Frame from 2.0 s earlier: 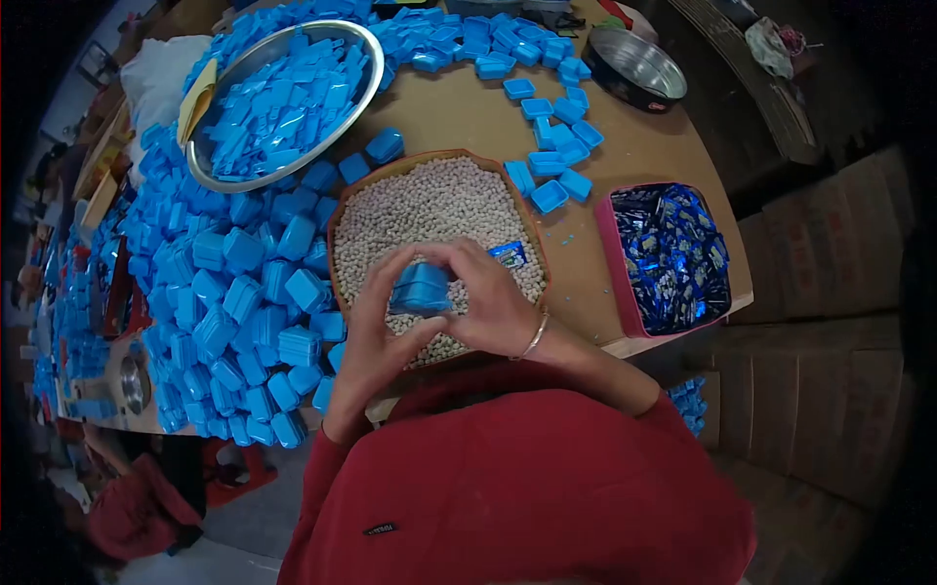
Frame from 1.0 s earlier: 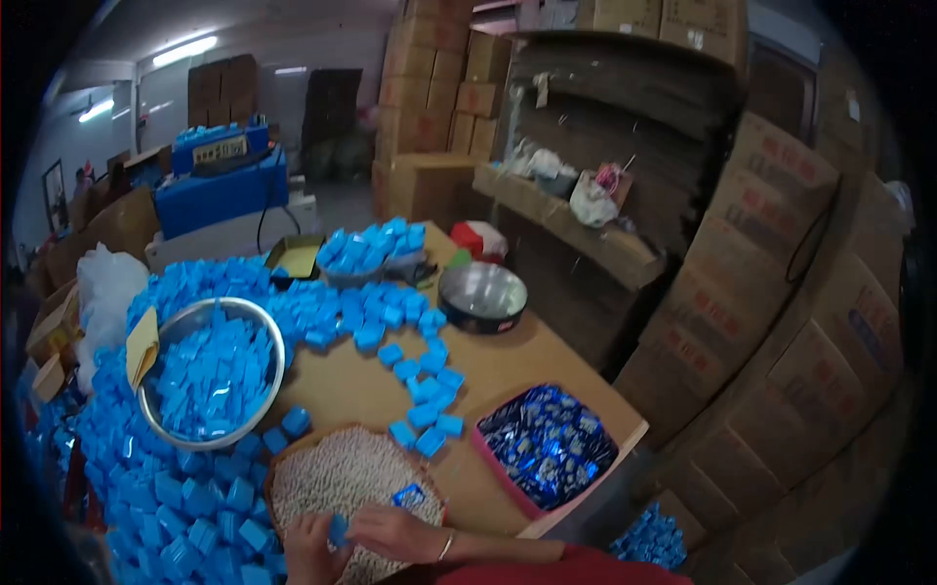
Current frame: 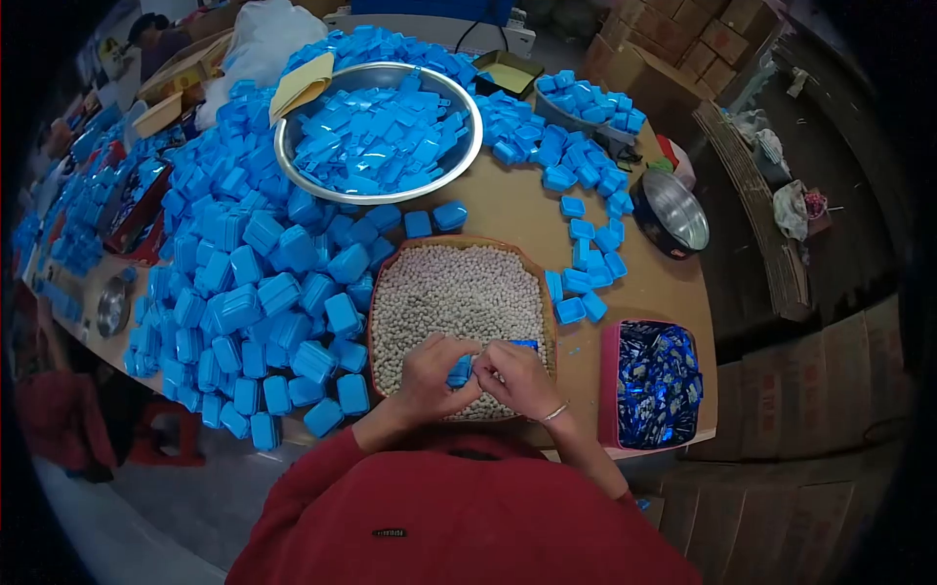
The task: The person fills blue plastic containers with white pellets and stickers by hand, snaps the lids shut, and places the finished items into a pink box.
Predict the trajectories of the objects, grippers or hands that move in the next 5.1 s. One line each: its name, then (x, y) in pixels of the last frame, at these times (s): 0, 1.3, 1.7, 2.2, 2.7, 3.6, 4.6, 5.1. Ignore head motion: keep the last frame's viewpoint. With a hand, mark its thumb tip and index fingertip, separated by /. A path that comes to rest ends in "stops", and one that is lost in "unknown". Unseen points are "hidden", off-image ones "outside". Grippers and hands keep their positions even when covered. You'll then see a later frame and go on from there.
closed blue plastic case: (461, 371) (455, 360) (450, 345) (450, 343) (451, 338) hidden hidden hidden
blue plastic container half: hidden hidden hidden hidden hidden (509, 285) (430, 289) (430, 289)
blue plastic container half: hidden hidden hidden hidden (537, 191) (528, 274) (449, 369) (461, 373)
left hand: (475, 373)/(476, 349) (469, 369)/(466, 335) (464, 353)/(455, 311) (464, 351)/(455, 309) (464, 344)/(454, 307) (515, 299)/(500, 267) (447, 386)/(453, 354) (448, 378)/(457, 351)
right hand: (480, 371)/(489, 367) (479, 358)/(490, 353) (570, 272)/(577, 265) (522, 190)/(526, 166) (542, 198)/(538, 179) (529, 299)/(531, 292) (465, 373)/(454, 356) (488, 370)/(479, 353)

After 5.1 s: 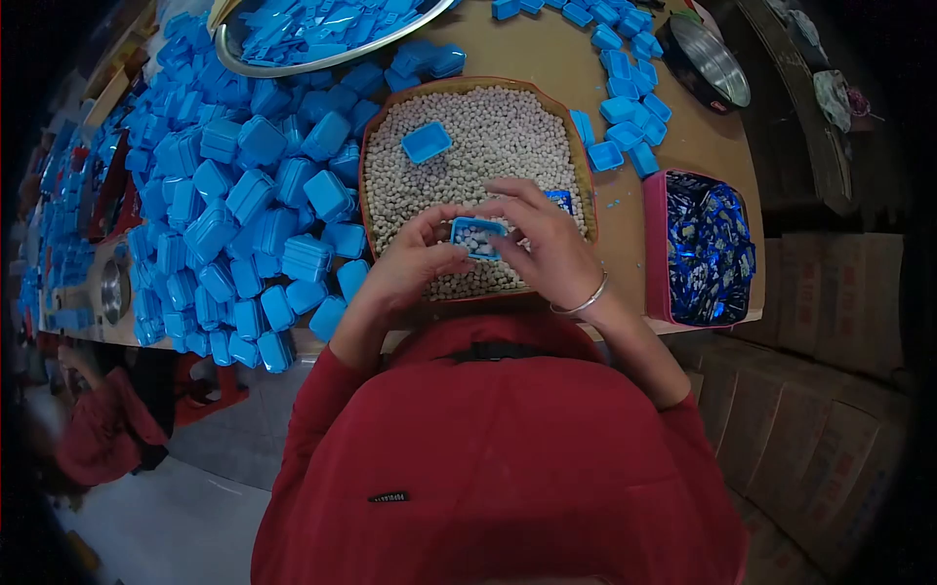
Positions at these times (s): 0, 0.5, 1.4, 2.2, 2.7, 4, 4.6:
blue plastic container half: (643, 159) (643, 159) (643, 146) (496, 220) (497, 220) (508, 233) (510, 233)
left hand: (463, 247)/(470, 212) (455, 226)/(467, 209) (483, 245)/(482, 211) (486, 250)/(485, 198) (499, 258)/(495, 203) (489, 249)/(491, 223) (493, 247)/(491, 221)
right hand: (511, 231)/(497, 210) (543, 249)/(543, 248) (640, 153)/(649, 126) (526, 238)/(519, 219) (520, 246)/(523, 234) (691, 241)/(691, 230) (676, 212)/(683, 188)

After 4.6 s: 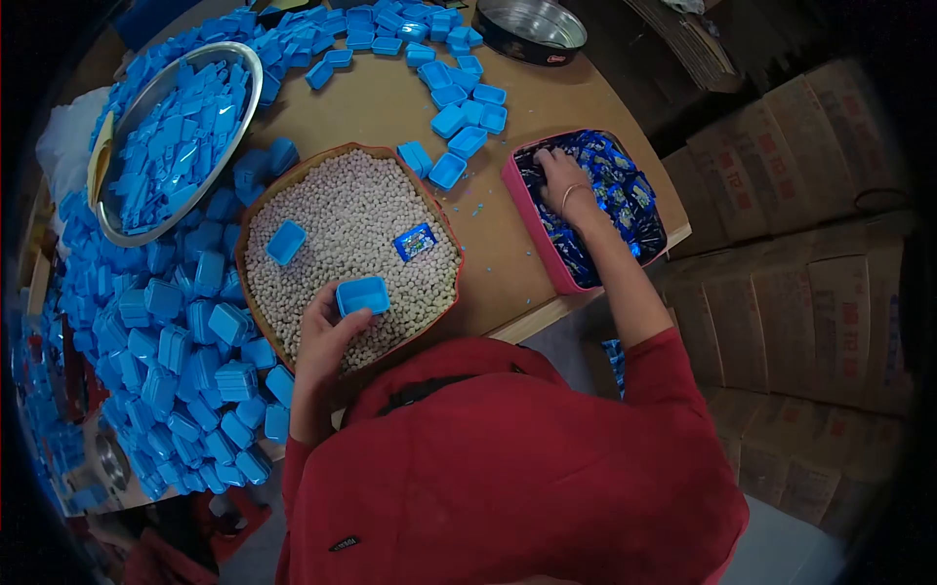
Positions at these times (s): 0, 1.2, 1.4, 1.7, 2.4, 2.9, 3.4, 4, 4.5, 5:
blue plastic container half: (362, 297) (343, 291) (342, 291) (330, 293) (323, 283) (313, 293) (318, 294) (319, 286) (329, 290) (329, 298)
bunch of blue sticker packets: (552, 164) (346, 211) stops
blue sticker packet: hidden (353, 273) (342, 291) (330, 290) (316, 285) hidden hidden hidden hidden hidden
blue sticker packet: hidden hidden hidden (401, 238) (336, 260) (315, 291) (319, 293) (320, 285) (330, 289) (332, 300)
blue plastic lid with tabs: hidden hidden hidden hidden hidden hidden hidden hidden (365, 230) (326, 283)
left hand: (365, 311)/(358, 287) (357, 311)/(339, 273) (356, 314)/(337, 270) (334, 307)/(326, 275) (324, 303)/(312, 263) (321, 299)/(308, 277) (311, 292)/(312, 275) (335, 308)/(311, 271) (346, 311)/(321, 275) (341, 318)/(325, 280)
right hand: (544, 184)/(540, 158) (356, 262)/(344, 254) (340, 274)/(337, 259) (419, 242)/(408, 229) (353, 256)/(348, 234) (290, 254)/(290, 247) (200, 152)/(201, 128) (335, 205)/(321, 195) (382, 235)/(370, 222) (354, 295)/(331, 274)

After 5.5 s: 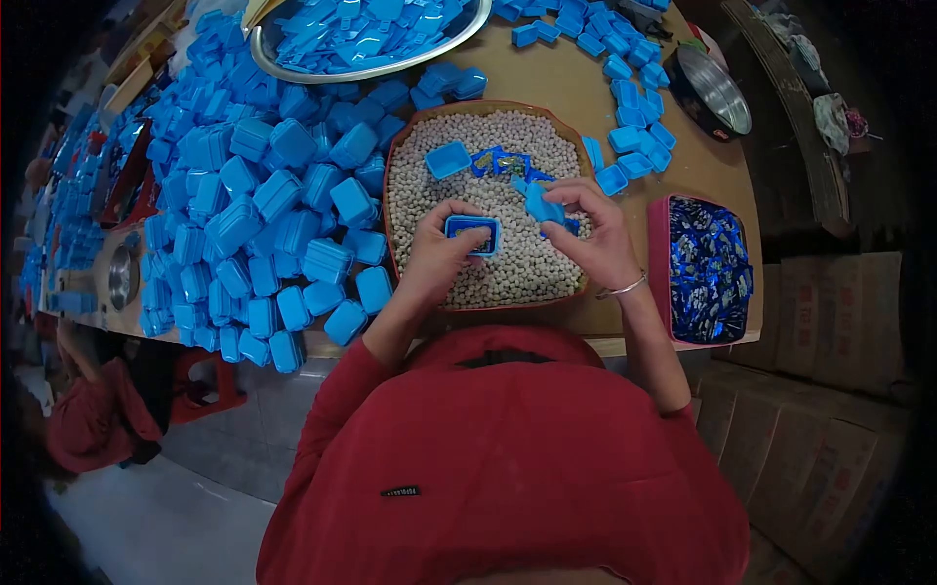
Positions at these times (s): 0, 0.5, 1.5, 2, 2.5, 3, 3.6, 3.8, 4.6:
blue plastic container half: (471, 234) (487, 244) (490, 231) (482, 219) (485, 229) (496, 236) (503, 255) (513, 274) (503, 278)
blue sticker packet: (473, 233) (479, 233) (491, 233) hidden hidden hidden (503, 255) (512, 276) (504, 279)
blue plastic lid with tabs: (543, 203) (493, 242) (625, 320) (578, 369) hidden hidden hidden hidden hidden
left hand: (487, 233)/(479, 215) (504, 274)/(505, 223) (495, 256)/(493, 217) (471, 230)/(478, 205) (477, 240)/(484, 216) (490, 249)/(494, 227) (501, 279)/(511, 244) (509, 302)/(524, 263) (503, 303)/(520, 270)
right hand: (549, 228)/(550, 202) (512, 263)/(499, 241) (639, 345)/(627, 315) (588, 362)/(581, 362) (556, 373)/(554, 375) (592, 375)/(589, 374) (623, 247)/(623, 237) (613, 205)/(617, 195) (368, 75)/(374, 63)

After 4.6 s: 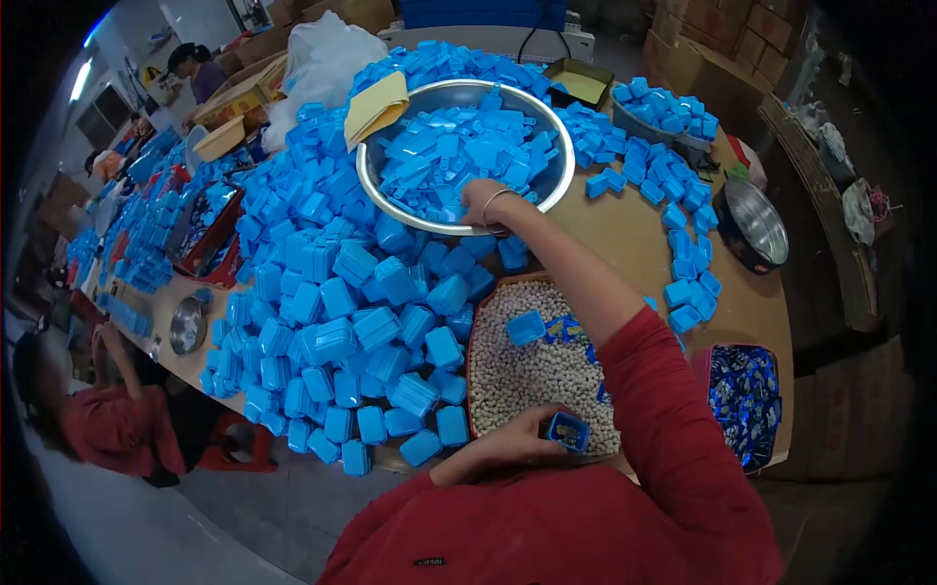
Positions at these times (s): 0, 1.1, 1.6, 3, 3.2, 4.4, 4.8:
blue plastic container half: hidden hidden hidden (582, 442) (585, 451) (576, 422) (568, 443)
blue plastic container half: (567, 431) (556, 422) (563, 431) (585, 426) (588, 433) (580, 410) (574, 428)
blue plastic lid with tabs: hidden (597, 392) (566, 430) (585, 436) (586, 446) (580, 417) (572, 437)
left hand: (564, 453)/(581, 425) (558, 450)/(568, 408) (567, 454)/(575, 412) (576, 457)/(584, 404) (572, 466)/(591, 411) (586, 427)/(593, 395) (584, 450)/(587, 413)
right hand: (462, 223)/(467, 210) (604, 413)/(609, 392) (584, 451)/(585, 437) (588, 452)/(608, 406) (591, 458)/(614, 407) (580, 435)/(604, 418) (593, 454)/(605, 444)

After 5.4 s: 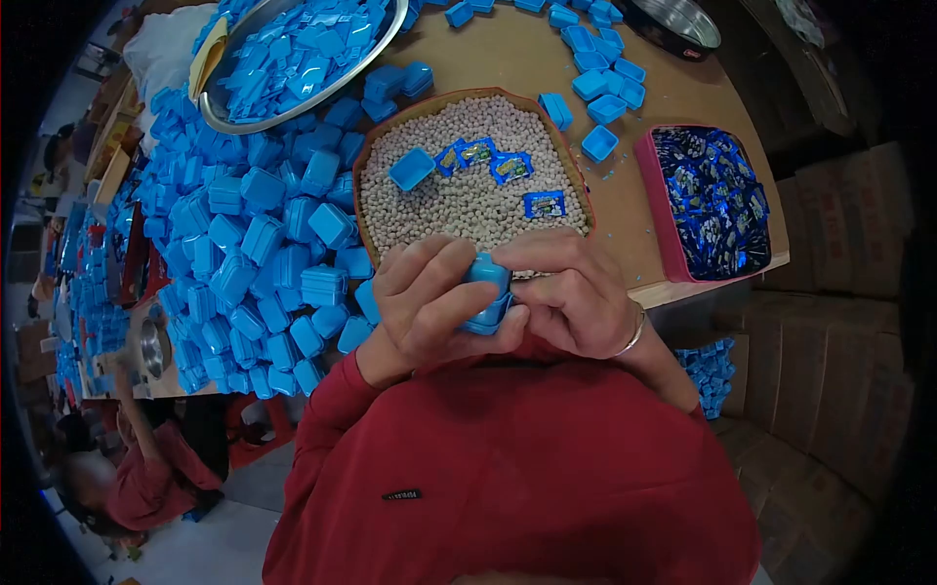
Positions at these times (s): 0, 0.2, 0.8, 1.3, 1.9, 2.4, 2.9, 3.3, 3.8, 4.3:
blue plastic container half: (485, 312) (491, 310) (490, 360) (513, 342) (486, 296) (474, 241) (454, 238) (455, 244) (471, 272) (465, 299)
blue plastic container half: (488, 273) (494, 265) (494, 307) (507, 294) (501, 271) (474, 208) (454, 217) (451, 224) (472, 241) (470, 268)
blue plastic lid with tabs: (493, 298) (497, 299) (499, 347) (518, 330) (496, 285) (476, 224) (460, 230) (462, 235) (479, 260) (474, 285)
left hand: (520, 301)/(490, 282) (524, 291)/(503, 269) (523, 335)/(513, 306) (532, 321)/(523, 298) (523, 288)/(506, 221) (439, 208)/(453, 174) (478, 248)/(460, 200) (481, 247)/(463, 210) (512, 262)/(484, 237) (511, 295)/(477, 269)
right hand: (511, 302)/(526, 287) (513, 295)/(529, 280) (513, 347)/(540, 324) (540, 322)/(547, 303) (532, 297)/(555, 263) (495, 254)/(498, 193) (487, 258)/(496, 210) (513, 253)/(507, 237) (525, 249)/(530, 241) (520, 284)/(528, 274)

